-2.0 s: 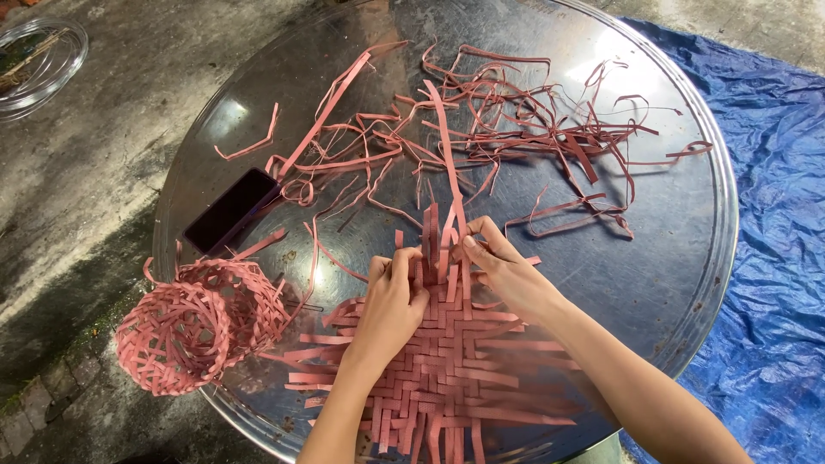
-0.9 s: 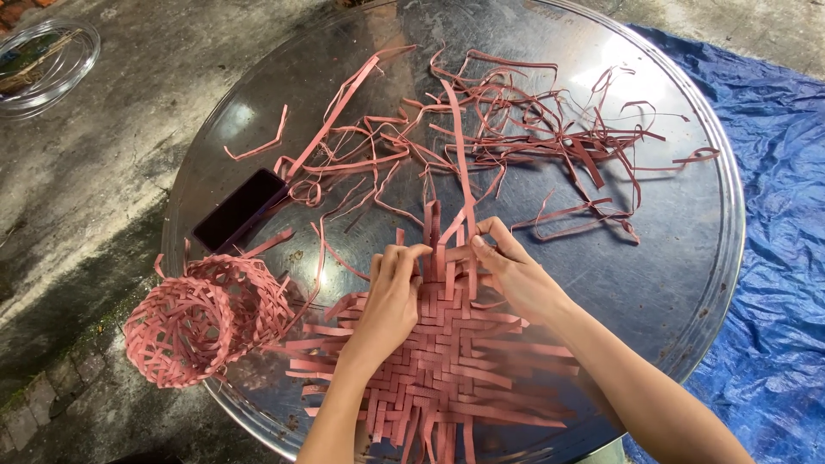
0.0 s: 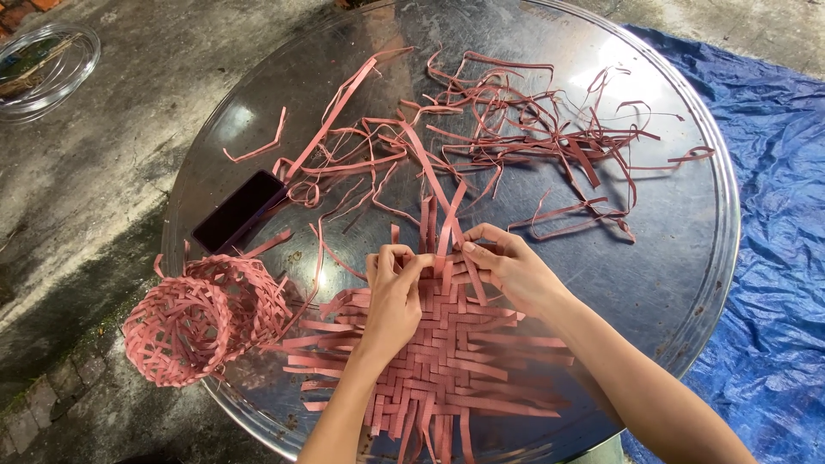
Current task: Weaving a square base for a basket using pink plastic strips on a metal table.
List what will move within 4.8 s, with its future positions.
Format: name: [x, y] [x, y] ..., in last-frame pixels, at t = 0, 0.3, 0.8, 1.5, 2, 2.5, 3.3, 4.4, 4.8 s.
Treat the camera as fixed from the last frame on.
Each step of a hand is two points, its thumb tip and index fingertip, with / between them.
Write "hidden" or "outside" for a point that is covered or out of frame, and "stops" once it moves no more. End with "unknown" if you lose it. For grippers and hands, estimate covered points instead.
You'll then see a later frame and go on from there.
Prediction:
pink woven square base: [432, 345] [432, 346] [432, 344] [436, 347] [434, 343] [434, 333] [441, 316] stops
long pink plastic strip: [449, 213] [441, 210] [425, 230] [411, 254] [432, 265] hidden hidden hidden hidden
left hand: [409, 281]/[438, 268] [411, 277]/[438, 268] [414, 273]/[436, 268] [421, 279]/[446, 273] [424, 265]/[423, 227] [437, 325]/[412, 251] [437, 301]/[402, 266] [461, 314]/[434, 265] [463, 315]/[439, 264]
right hand: [464, 245]/[459, 247] [463, 248]/[455, 249] [457, 256]/[451, 256] [458, 264]/[448, 264] [472, 267]/[468, 234] [478, 263]/[470, 233] [464, 309]/[472, 261] stops

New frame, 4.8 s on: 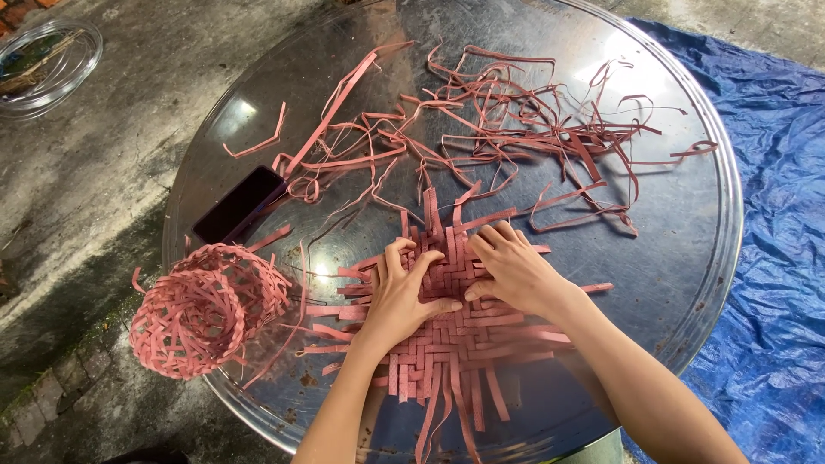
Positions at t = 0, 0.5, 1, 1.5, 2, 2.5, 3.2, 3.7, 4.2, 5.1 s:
left hand: [464, 309]/[440, 258] [462, 307]/[440, 261] [465, 308]/[421, 240] [461, 308]/[404, 230] [437, 317]/[393, 235] [437, 315]/[397, 237] [460, 330]/[431, 248] [462, 325]/[429, 254] [462, 326]/[429, 259] [417, 252]/[402, 249]
right hand: [469, 300]/[476, 258] [467, 300]/[474, 258] [468, 298]/[476, 259] [464, 301]/[464, 242] [465, 300]/[466, 244] [464, 300]/[471, 257] [468, 300]/[472, 253] [467, 299]/[473, 259] [465, 301]/[471, 262] [462, 296]/[465, 240]

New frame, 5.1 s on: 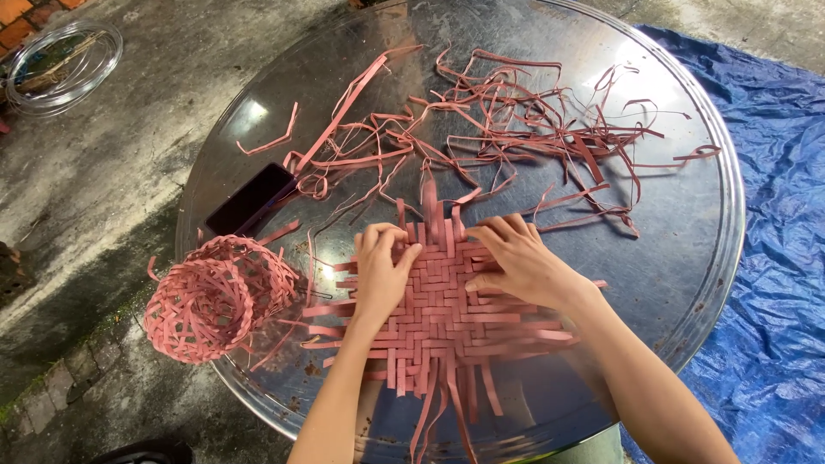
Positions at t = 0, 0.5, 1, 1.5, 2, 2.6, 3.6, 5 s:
pink woven square base: [438, 296] [401, 262] [372, 193] [441, 255] [460, 281] [466, 277] stops
left hand: [421, 248]/[406, 245] [358, 215]/[350, 221] [295, 194]/[289, 197] [363, 277]/[368, 277] [384, 318]/[356, 311] [470, 303]/[431, 246] [469, 304]/[429, 250] [496, 315]/[456, 245]
right hand: [464, 291]/[468, 237] [558, 175]/[541, 148] [502, 221]/[506, 185] [542, 220]/[541, 198] [519, 234]/[541, 212] [497, 268]/[507, 238] [507, 243]/[516, 245] [512, 277]/[512, 266]

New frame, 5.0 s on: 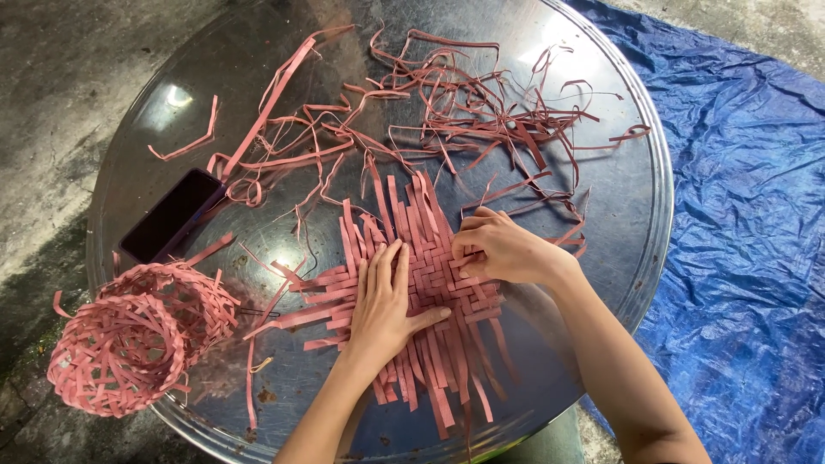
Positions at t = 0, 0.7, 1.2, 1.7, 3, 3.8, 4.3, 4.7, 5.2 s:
left hand: [453, 316]/[406, 247] [453, 316]/[405, 248] [452, 316]/[402, 249] [452, 316]/[402, 249] [451, 314]/[395, 250] [449, 319]/[379, 254] [448, 321]/[380, 246] [350, 267]/[347, 258] [397, 250]/[396, 249]
right hand: [465, 276]/[464, 264] [451, 271]/[455, 256] [448, 252]/[450, 248] [455, 244]/[455, 229] [447, 254]/[447, 232] [426, 283]/[431, 250] [427, 283]/[431, 246] [429, 270]/[432, 252] [431, 275]/[428, 257]

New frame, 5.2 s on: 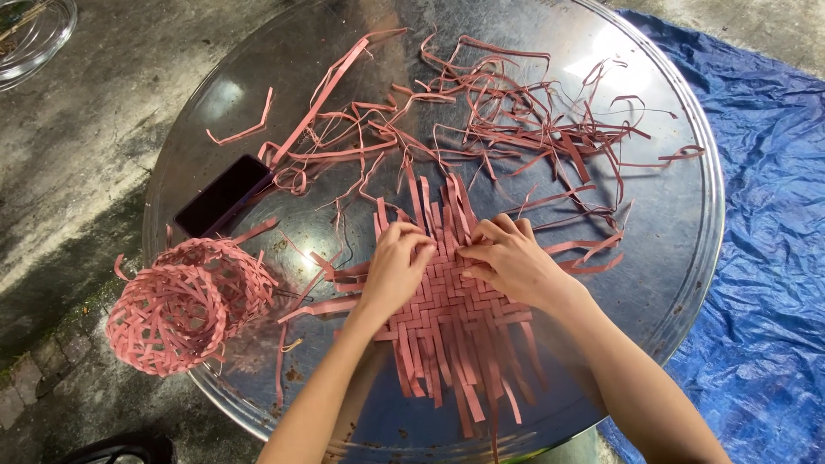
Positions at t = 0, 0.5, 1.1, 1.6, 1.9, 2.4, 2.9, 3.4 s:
left hand: [432, 249]/[431, 247] [435, 239]/[429, 244] [435, 242]/[421, 224] [445, 239]/[432, 238] [442, 238]/[431, 237] [454, 240]/[422, 219] [452, 233]/[422, 211] [455, 244]/[464, 224]

